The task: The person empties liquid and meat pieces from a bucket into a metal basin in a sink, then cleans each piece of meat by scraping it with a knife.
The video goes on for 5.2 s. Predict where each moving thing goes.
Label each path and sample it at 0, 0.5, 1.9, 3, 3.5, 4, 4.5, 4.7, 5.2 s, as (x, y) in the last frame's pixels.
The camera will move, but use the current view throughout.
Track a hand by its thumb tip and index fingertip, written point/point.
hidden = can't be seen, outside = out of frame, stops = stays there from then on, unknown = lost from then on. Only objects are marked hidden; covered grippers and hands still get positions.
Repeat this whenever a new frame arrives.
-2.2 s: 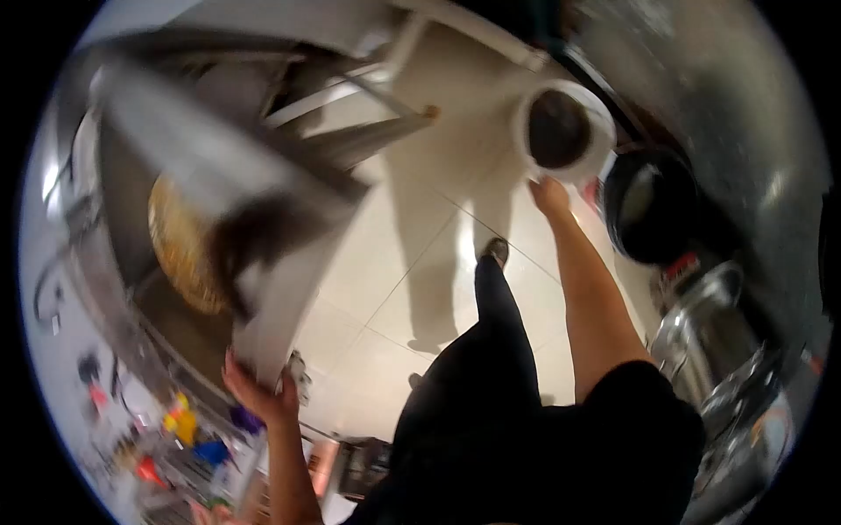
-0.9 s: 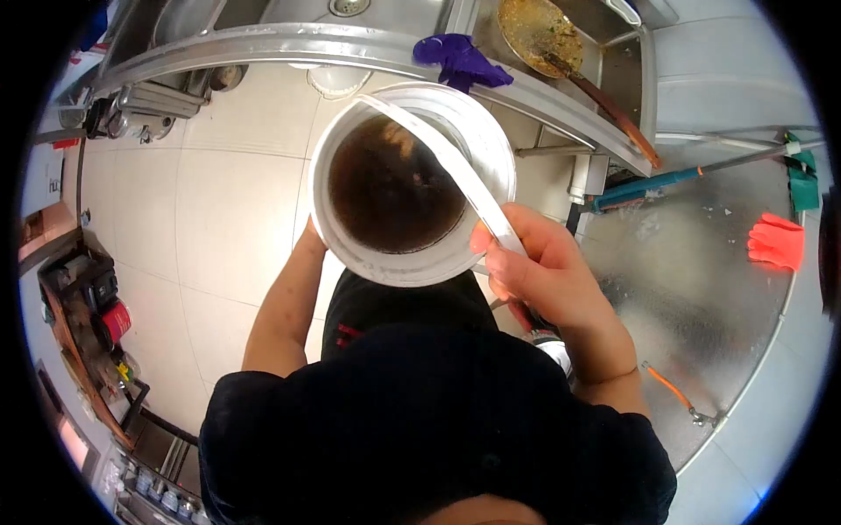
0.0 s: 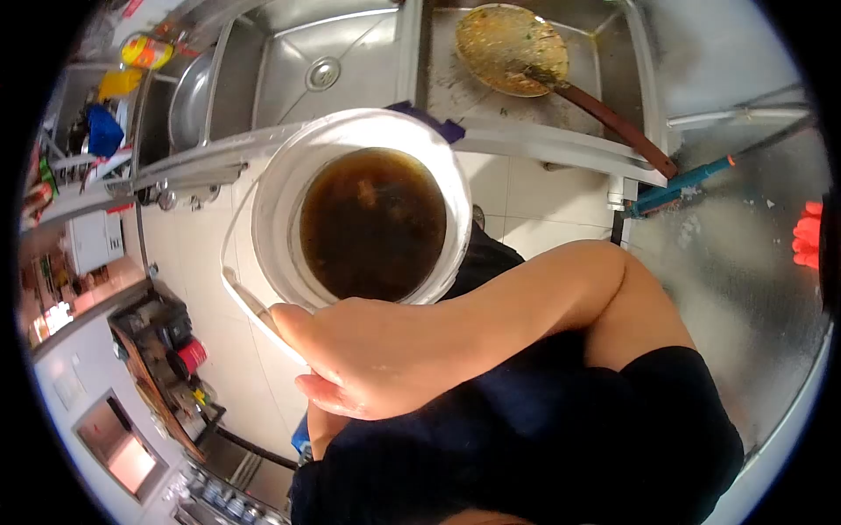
white plastic bucket: (363, 217) (410, 163) (483, 125) (491, 98) (479, 96) (388, 79) (192, 146) (167, 145) (129, 147)
left hand: (315, 289)/(330, 274) (310, 265)/(327, 252) (322, 215)/(348, 215) (314, 152)/(347, 153) (300, 144)/(333, 145) (262, 191)/(290, 179) (196, 235)/(211, 235) (167, 228)/(179, 228) (116, 204)/(119, 203)
right hand: (317, 387)/(319, 348) (366, 268)/(387, 232) (538, 112)/(539, 113) (552, 101)/(549, 89) (528, 98)/(524, 86) (300, 213)/(292, 169) (149, 257)/(137, 236) (124, 232)/(120, 220) (105, 153)/(106, 149)

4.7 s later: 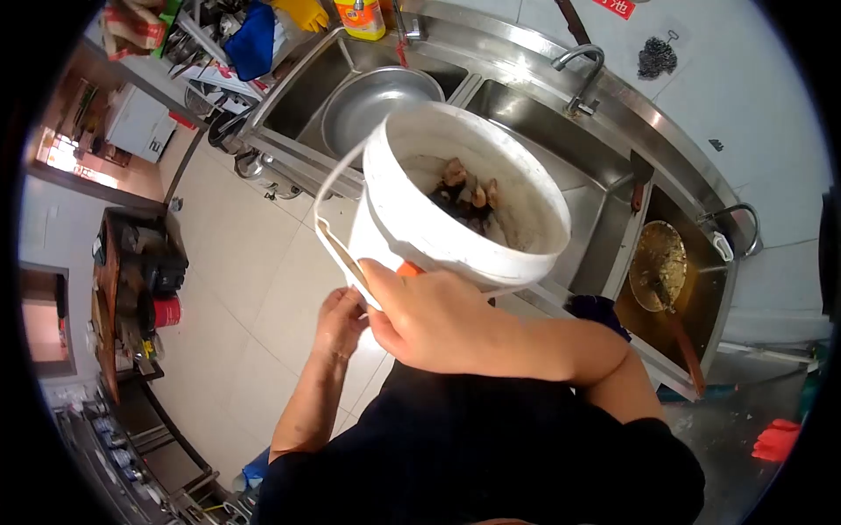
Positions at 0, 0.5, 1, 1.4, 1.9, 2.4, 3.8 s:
white plastic bucket: (457, 210) (316, 121) (307, 98) (307, 90) (432, 110) (582, 187) (522, 169)
left hand: (353, 283)/(360, 289) (242, 157)/(243, 156) (262, 69)/(258, 69) (262, 64)/(257, 61) (341, 61)/(345, 52) (496, 187)/(500, 178) (289, 174)/(293, 172)
right hand: (383, 310)/(379, 282) (303, 90)/(305, 85) (302, 80)/(305, 77) (305, 74)/(306, 74) (420, 74)/(419, 75) (606, 179)/(602, 174) (635, 41)/(661, 39)

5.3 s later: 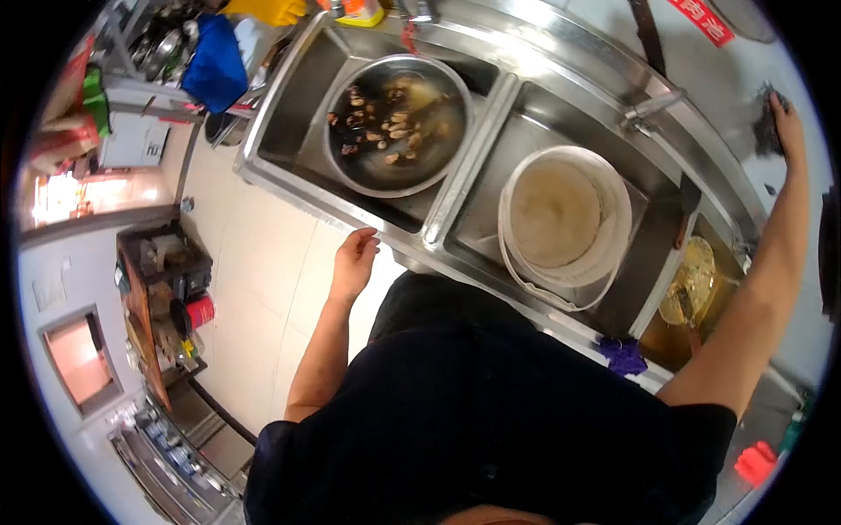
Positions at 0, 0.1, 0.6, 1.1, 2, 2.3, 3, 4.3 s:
white plastic bucket: (565, 220) (565, 220) (565, 220) (620, 232) (605, 222) stops
steel wool scrubber: (767, 127) (776, 130) (598, 244) (609, 208) hidden hidden hidden hidden
long dark kitchen knife: (648, 34) (648, 34) (648, 34) (648, 34) (659, 36) outside (518, 124) (388, 93)
charred bony piece of meat: hidden hidden hidden hidden hidden hidden (402, 120) (369, 101)
left hand: (373, 241)/(373, 230) (372, 242)/(374, 230) (472, 221)/(470, 212) (561, 255)/(561, 243) (333, 224)/(341, 217) (363, 158)/(368, 150) (404, 145)/(400, 140) (362, 121)/(360, 107)
right hand: (774, 96)/(779, 98) (790, 110)/(789, 119) (596, 233)/(598, 212) (619, 233)/(628, 208) outside outside (478, 162)/(479, 161) (413, 138)/(418, 108)

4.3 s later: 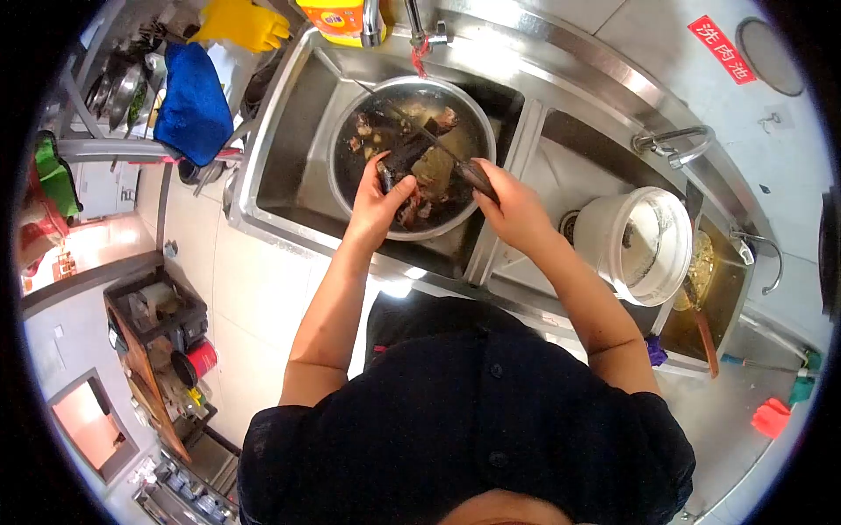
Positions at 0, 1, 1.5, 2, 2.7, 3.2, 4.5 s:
long dark kitchen knife: (434, 140) (390, 101) (351, 175) (352, 143) (347, 165) (375, 124) (349, 146)
charred bony piece of meat: (411, 150) (359, 137) (364, 130) (367, 129) (360, 141) (350, 144) (349, 136)
left hand: (408, 176)/(398, 155) (353, 167)/(339, 137) (349, 168)/(331, 137) (343, 165)/(329, 131) (320, 177)/(320, 148) (324, 178)/(317, 150) (338, 163)/(337, 141)
right hand: (477, 197)/(478, 162) (412, 179)/(429, 145) (397, 215)/(400, 178) (384, 214)/(396, 178) (391, 201)/(407, 175) (399, 193)/(418, 163) (388, 195)/(397, 157)

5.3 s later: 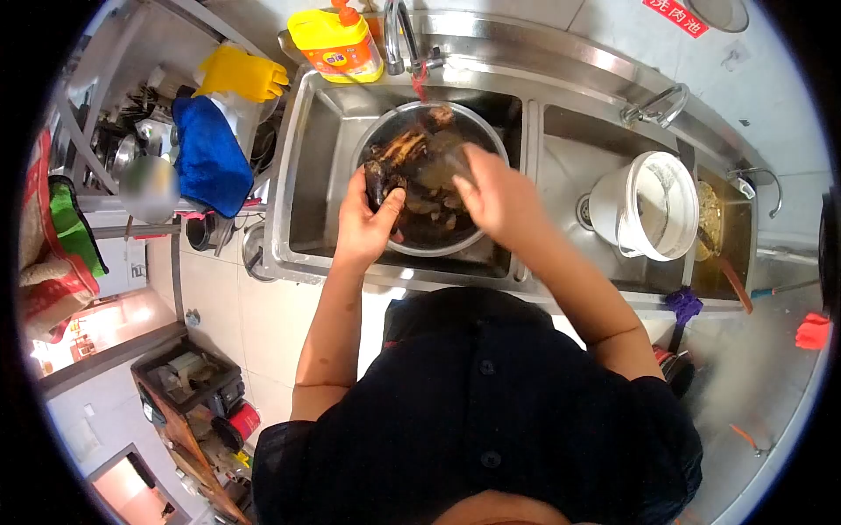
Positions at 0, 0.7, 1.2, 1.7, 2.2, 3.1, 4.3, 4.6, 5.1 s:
long dark kitchen knife: (431, 136) (389, 166) (388, 157) (468, 130) (460, 84) (423, 163) (391, 187) (389, 188) (419, 106)
charred bony piece of meat: (398, 155) (394, 152) (395, 149) (416, 160) (420, 168) (417, 174) (405, 169) (402, 166) (389, 164)
left hand: (400, 190)/(384, 167) (378, 179)/(393, 170) (367, 172)/(400, 166) (404, 193)/(419, 155) (417, 183)/(426, 174) (419, 188)/(423, 199) (409, 212)/(386, 186) (408, 208)/(382, 182) (397, 205)/(380, 182)
right hand: (453, 188)/(461, 152) (443, 203)/(447, 167) (445, 208)/(449, 175) (440, 168)/(430, 161) (458, 151)/(473, 128) (461, 203)/(466, 173) (446, 213)/(446, 182) (445, 214)/(446, 187) (445, 178)/(455, 154)

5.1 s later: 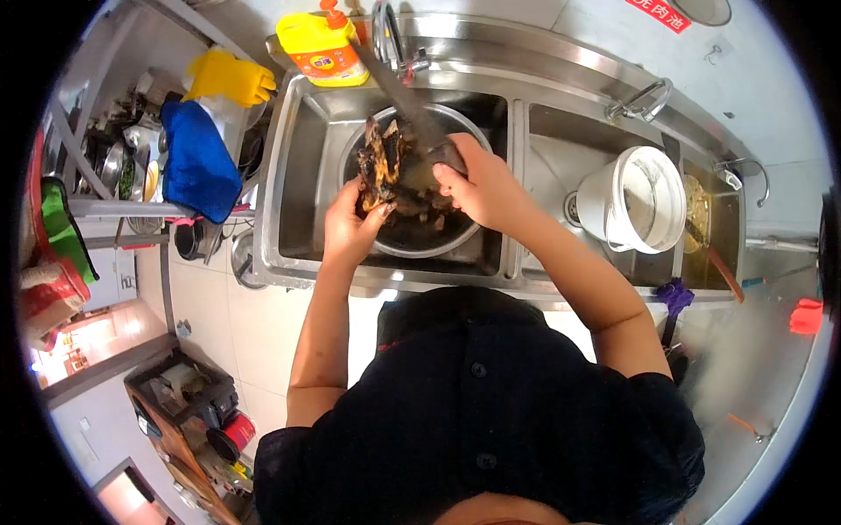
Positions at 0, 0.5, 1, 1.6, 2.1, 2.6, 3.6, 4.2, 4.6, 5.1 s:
long dark kitchen knife: (407, 105) (412, 130) (385, 139) (397, 128) (410, 133) (411, 107) (406, 147) (398, 139) (393, 157) (430, 142)
charred bony piece of meat: (378, 164) (392, 169) (389, 153) (382, 155) (389, 169) (392, 164) (382, 179) (392, 179) (392, 181) (408, 184)
left hand: (387, 204)/(370, 182) (391, 210)/(371, 181) (398, 196)/(373, 168) (400, 183)/(378, 170) (402, 201)/(375, 184) (387, 191)/(391, 180) (352, 176)/(394, 180) (365, 173)/(396, 178) (396, 201)/(405, 186) (415, 202)/(419, 177)
right hand: (435, 175)/(443, 152) (440, 181)/(447, 169) (433, 204)/(444, 180) (433, 197)/(442, 170) (441, 187)/(445, 192) (443, 177)/(440, 165) (430, 196)/(435, 167) (429, 194)/(440, 172) (428, 199)/(431, 171) (450, 179)/(455, 150)

